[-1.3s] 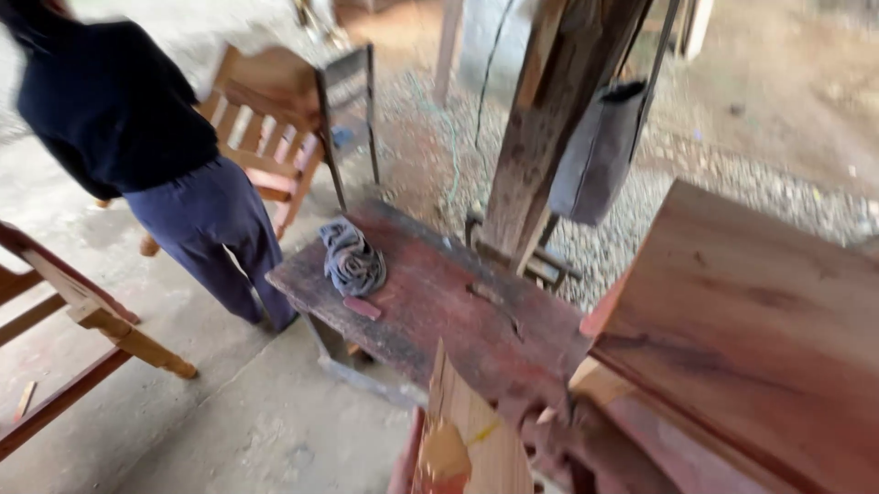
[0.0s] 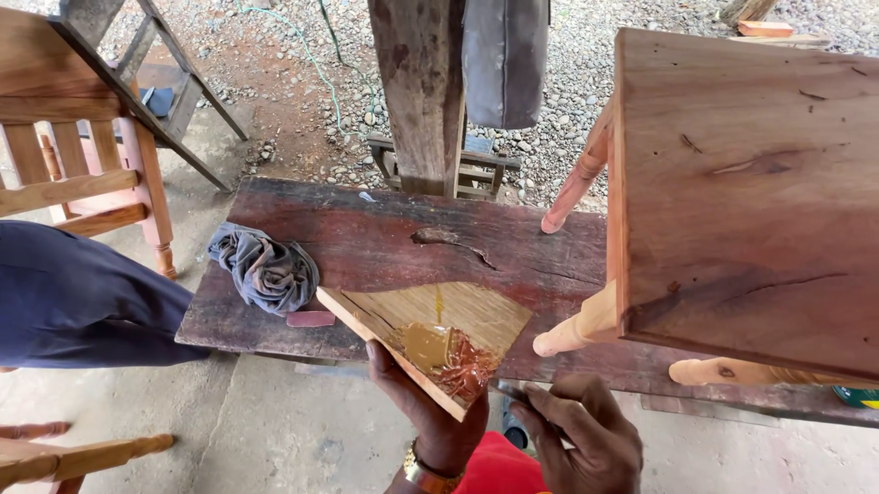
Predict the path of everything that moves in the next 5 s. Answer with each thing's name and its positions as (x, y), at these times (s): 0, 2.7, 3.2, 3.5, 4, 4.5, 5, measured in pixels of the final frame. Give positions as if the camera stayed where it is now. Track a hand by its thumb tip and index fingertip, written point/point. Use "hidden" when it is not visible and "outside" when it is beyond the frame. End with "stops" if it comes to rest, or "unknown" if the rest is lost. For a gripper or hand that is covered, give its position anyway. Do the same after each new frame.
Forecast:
wooden scrap board with filler paste: (433, 339) (418, 389) (427, 386) stops
metal chisel with dark handle: (529, 398) (847, 288) (849, 280) (844, 282) outside outside outside
left hand: (369, 345)/(403, 297) (371, 443)/(380, 401) (376, 404)/(390, 374) (382, 401)/(392, 372) (380, 406)/(388, 372) (382, 407)/(389, 377) (380, 402)/(392, 369)
right hand: (515, 408)/(528, 392) (782, 320)/(745, 294) (769, 316)/(736, 286) (776, 322)/(733, 290) (791, 325)/(741, 293) (780, 332)/(744, 299) (791, 329)/(738, 295)

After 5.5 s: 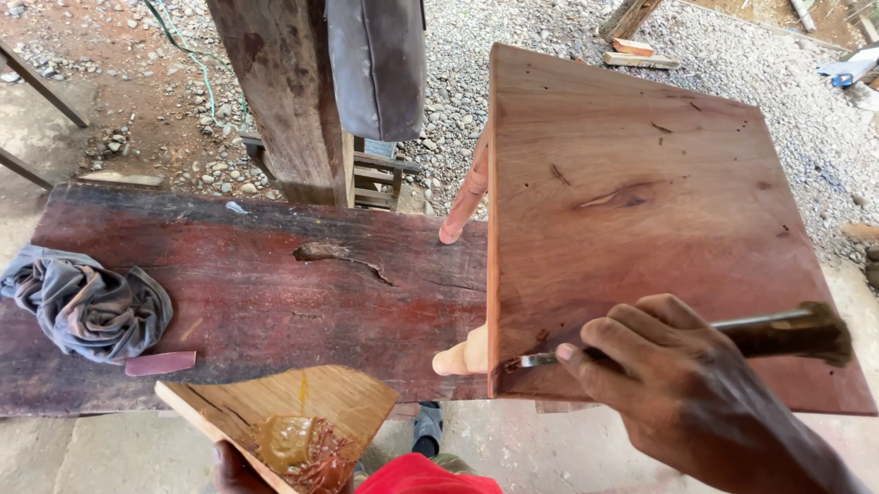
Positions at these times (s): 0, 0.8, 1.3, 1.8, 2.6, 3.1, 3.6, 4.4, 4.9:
wooden scrap board with filler paste: (288, 421) (319, 415) (331, 406) (319, 423) (302, 446) (298, 447) (306, 446) (316, 437) (342, 425)
metal chisel with dark handle: (687, 343) (451, 451) (445, 440) (682, 332) (666, 311) (654, 306) (651, 307) (689, 332) hidden
left hand: (223, 490)/(258, 437) (234, 463)/(278, 381) (253, 476)/(285, 403) unknown
right hand: (610, 387)/(569, 355) (443, 465)/(435, 456) (461, 464)/(445, 457) (597, 365)/(572, 344) (576, 383)/(549, 357) (559, 372)/(536, 349) (556, 382)/(530, 354) (586, 381)/(566, 359) unknown

